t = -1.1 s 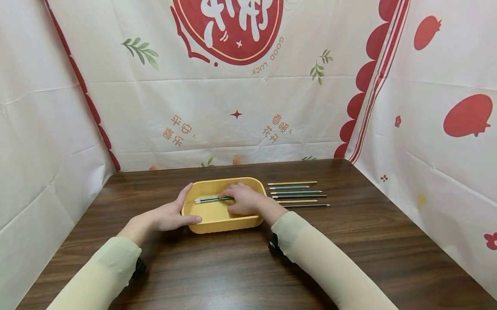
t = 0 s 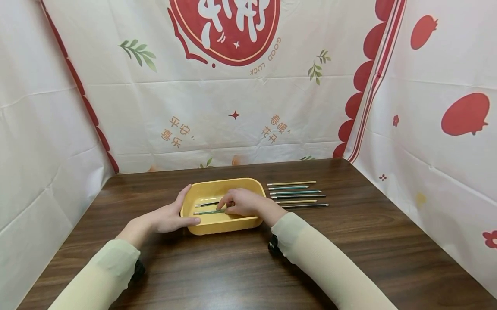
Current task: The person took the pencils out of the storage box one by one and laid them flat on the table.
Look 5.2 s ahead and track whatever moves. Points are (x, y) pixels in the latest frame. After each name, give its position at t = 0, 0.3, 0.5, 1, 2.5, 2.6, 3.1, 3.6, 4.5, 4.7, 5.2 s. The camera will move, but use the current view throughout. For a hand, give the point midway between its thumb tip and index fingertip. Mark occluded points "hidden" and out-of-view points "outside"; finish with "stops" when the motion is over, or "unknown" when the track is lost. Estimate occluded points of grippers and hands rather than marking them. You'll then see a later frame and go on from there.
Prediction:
green striped pencil: (221, 211) (222, 210) (222, 209) (222, 203) (251, 189) (256, 189) (284, 193) (299, 199) (304, 212) stops
right hand: (229, 212) (231, 211) (231, 210) (227, 205) (258, 189) (264, 190) (291, 194) (307, 200) (308, 212) stops

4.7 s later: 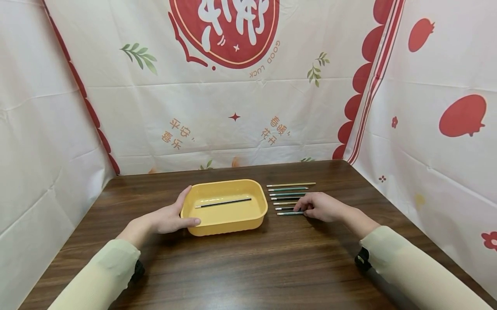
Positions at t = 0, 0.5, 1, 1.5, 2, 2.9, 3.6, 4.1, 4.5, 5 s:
right hand: (307, 213) (306, 213) (308, 211) (304, 209) (289, 203) (248, 193) (234, 196) (232, 203) (234, 206) (234, 206)

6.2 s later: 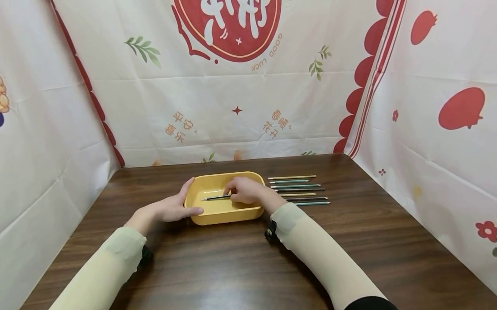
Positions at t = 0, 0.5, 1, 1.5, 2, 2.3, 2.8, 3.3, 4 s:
black pencil with white eraser: (228, 196) (229, 188) (236, 179) (265, 188) (296, 191) (305, 203) (306, 210) stops
right hand: (237, 197) (233, 190) (243, 181) (272, 188) (303, 192) (312, 204) (311, 211) stops

